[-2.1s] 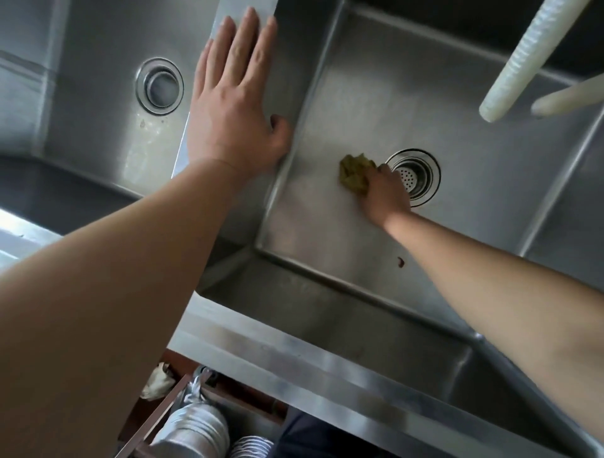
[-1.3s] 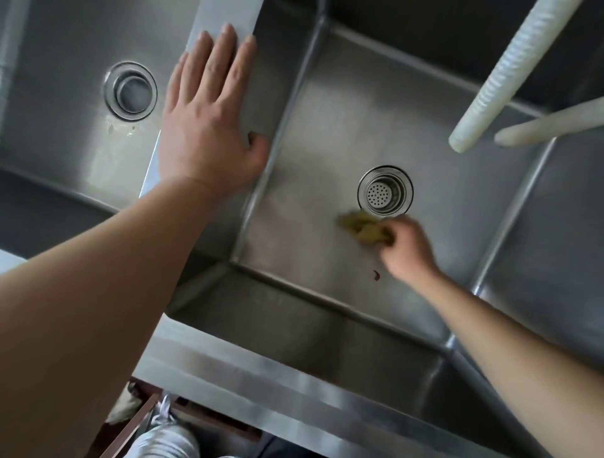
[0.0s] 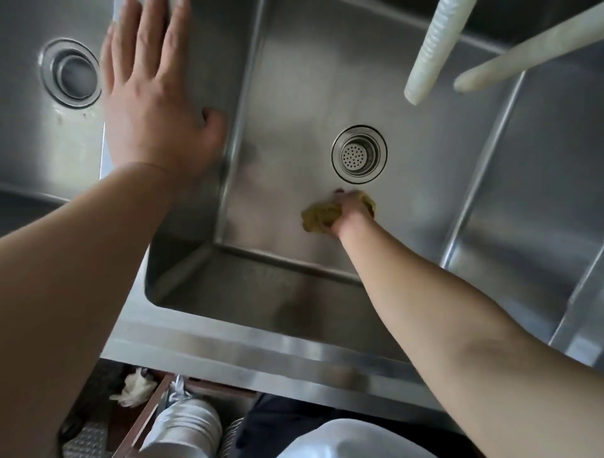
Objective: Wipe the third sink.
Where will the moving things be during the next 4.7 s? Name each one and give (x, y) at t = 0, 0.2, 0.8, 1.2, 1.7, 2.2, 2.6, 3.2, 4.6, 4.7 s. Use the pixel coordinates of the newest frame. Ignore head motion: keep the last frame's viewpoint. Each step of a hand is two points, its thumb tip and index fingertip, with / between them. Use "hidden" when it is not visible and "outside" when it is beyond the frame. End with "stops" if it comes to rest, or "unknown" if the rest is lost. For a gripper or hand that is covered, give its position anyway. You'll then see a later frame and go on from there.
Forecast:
yellow cleaning cloth: (330, 213) (334, 190) (380, 108) (316, 159) (284, 183) (280, 209) (386, 280) (388, 276) outside outside
small red food scrap: (328, 165) (323, 154) (248, 246) (248, 246) (248, 246) (248, 246) (248, 246) hidden hidden hidden
left hand: (210, 106)/outside (209, 105)/outside (206, 106)/outside (207, 109)/outside (206, 105)/outside (208, 107)/outside (210, 119)/outside (308, 253)/(309, 241) outside outside
right hand: (343, 200)/(329, 197) (350, 177)/(336, 181) (384, 132)/(393, 109) (324, 180)/(314, 161) (280, 174)/(278, 172) (298, 230)/(275, 211) (400, 283)/(397, 278) (397, 285)/(391, 281) outside outside

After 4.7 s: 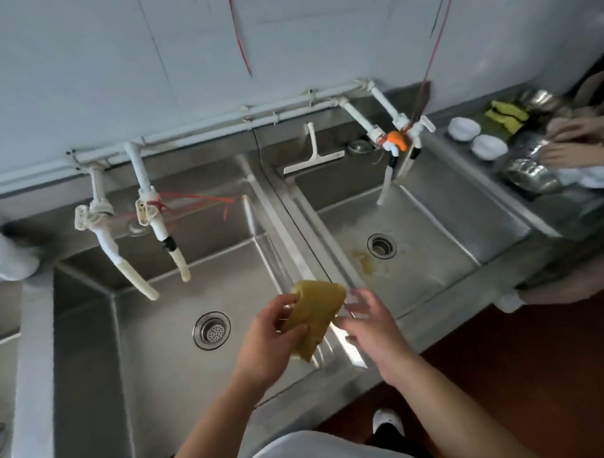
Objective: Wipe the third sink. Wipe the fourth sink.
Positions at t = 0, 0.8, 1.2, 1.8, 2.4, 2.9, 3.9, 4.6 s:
yellow cleaning cloth: (314, 316) (475, 305) (498, 264) (490, 215) (490, 213) (482, 216) (466, 207) (414, 207)
left hand: (306, 328)/(306, 300) (462, 313)/(457, 284) (482, 267)/(476, 245) (488, 220)/(482, 214) (484, 211)/(477, 206) (466, 214)/(469, 215) (467, 205)/(457, 203) (410, 209)/(415, 208)
right hand: (333, 318)/(343, 289) (481, 312)/(479, 292) (503, 272)/(498, 250) (496, 216)/(493, 216) (488, 208)/(480, 209) (486, 211)/(478, 208) (468, 206)/(458, 200) (449, 173)/(441, 159)

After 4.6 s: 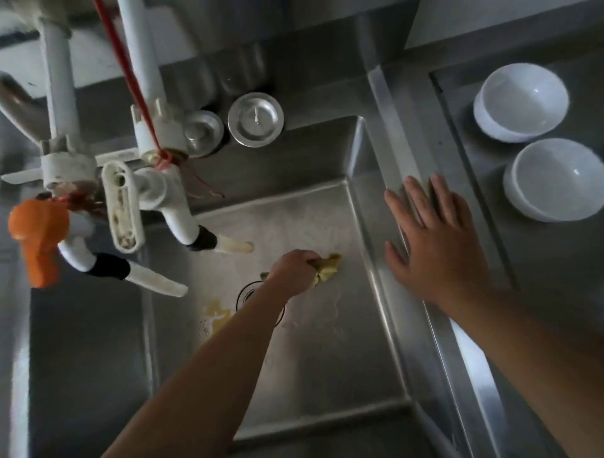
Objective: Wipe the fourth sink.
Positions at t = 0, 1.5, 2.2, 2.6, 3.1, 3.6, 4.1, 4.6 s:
yellow cleaning cloth: (323, 269) (361, 366) (330, 186) (349, 225) (378, 373) (331, 374) (295, 357) (250, 329)
left hand: (308, 273)/(326, 269) (357, 381)/(366, 368) (313, 200)/(319, 181) (348, 237)/(354, 225) (370, 378)/(387, 369) (309, 395)/(314, 400) (215, 370)/(217, 347) (203, 378)/(182, 358)
right hand: (390, 245)/(395, 195) (399, 239)/(396, 189) (398, 239)/(396, 189) (398, 237)/(397, 187) (399, 242)/(396, 193) (379, 294)/(361, 247) (283, 377)/(295, 352) (259, 344)/(250, 330)

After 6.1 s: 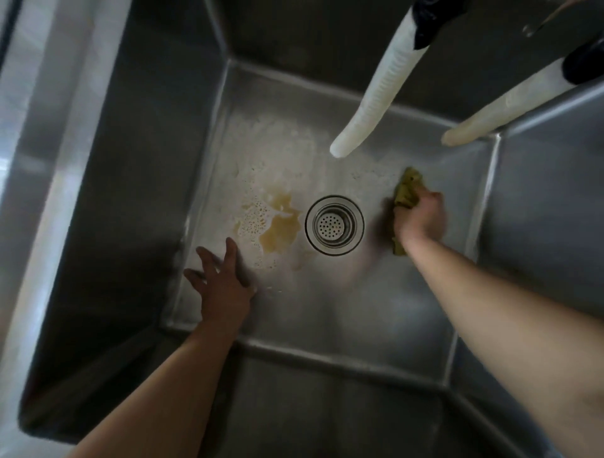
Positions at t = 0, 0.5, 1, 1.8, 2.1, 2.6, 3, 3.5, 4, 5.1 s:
yellow cleaning cloth: (406, 203) (379, 192) (422, 139) (348, 258) (321, 289) (266, 228) (253, 67) (249, 99) (230, 260) (300, 221)
left hand: (255, 284)/(226, 237) (254, 284)/(228, 236) (254, 282)/(228, 236) (219, 237)/(224, 190) (67, 98)/outside (46, 56)/outside (65, 75)/outside (63, 72)/outside (60, 69)/outside (63, 69)/outside
right hand: (400, 204)/(411, 188) (388, 197)/(386, 180) (408, 133)/(415, 125) (352, 255)/(339, 241) (322, 289)/(315, 262) (271, 217)/(264, 208) (229, 98)/(235, 64) (216, 120)/(230, 86) (228, 287)/(218, 277) (308, 272)/(291, 246)

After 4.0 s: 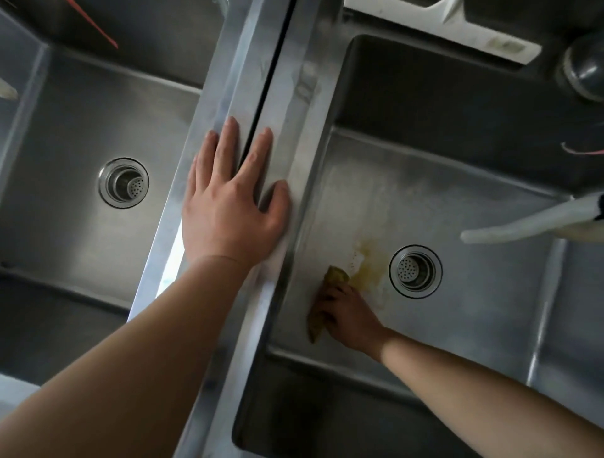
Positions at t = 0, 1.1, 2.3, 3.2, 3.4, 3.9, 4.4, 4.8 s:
yellow cleaning cloth: (326, 298) (385, 266) (409, 264) (330, 145) (313, 200) (304, 354) (393, 392) (466, 382)
left hand: (280, 182)/(261, 126) (282, 182)/(266, 127) (282, 182)/(265, 129) (281, 183)/(260, 129) (282, 182)/(261, 128) (283, 184)/(262, 131) (319, 267)/(326, 217) (334, 345)/(328, 334)
right hand: (326, 323)/(315, 313) (392, 313)/(376, 288) (426, 270)/(423, 257) (326, 161)/(333, 136) (314, 212)/(319, 192) (309, 359)/(307, 343) (404, 399)/(389, 389) (487, 385)/(463, 374)

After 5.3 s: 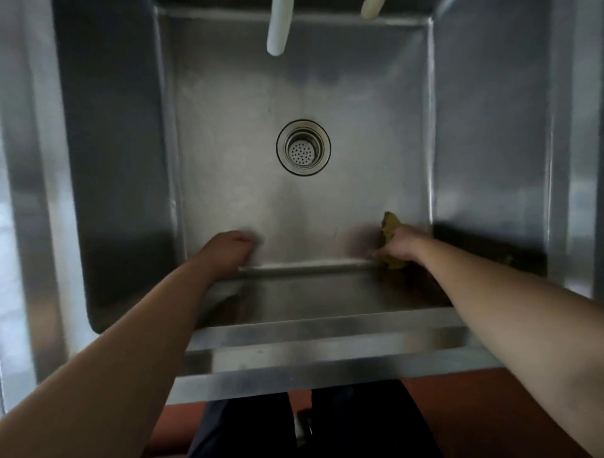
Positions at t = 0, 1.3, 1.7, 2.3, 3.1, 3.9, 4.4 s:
yellow cleaning cloth: (391, 238) (305, 165) (294, 181) (330, 186) (327, 190) (321, 108) (317, 103)
left hand: (250, 252)/(257, 252) (267, 190)/(275, 191) (290, 183)/(286, 166) (323, 200)/(319, 183) (315, 177)/(320, 166) (251, 214)/(240, 172) (242, 220)/(240, 170)
right hand: (368, 257)/(390, 241) (296, 186)/(295, 188) (304, 188)/(299, 187) (342, 166)/(342, 153) (330, 192)/(334, 176) (324, 115)/(322, 106) (313, 96)/(316, 96)

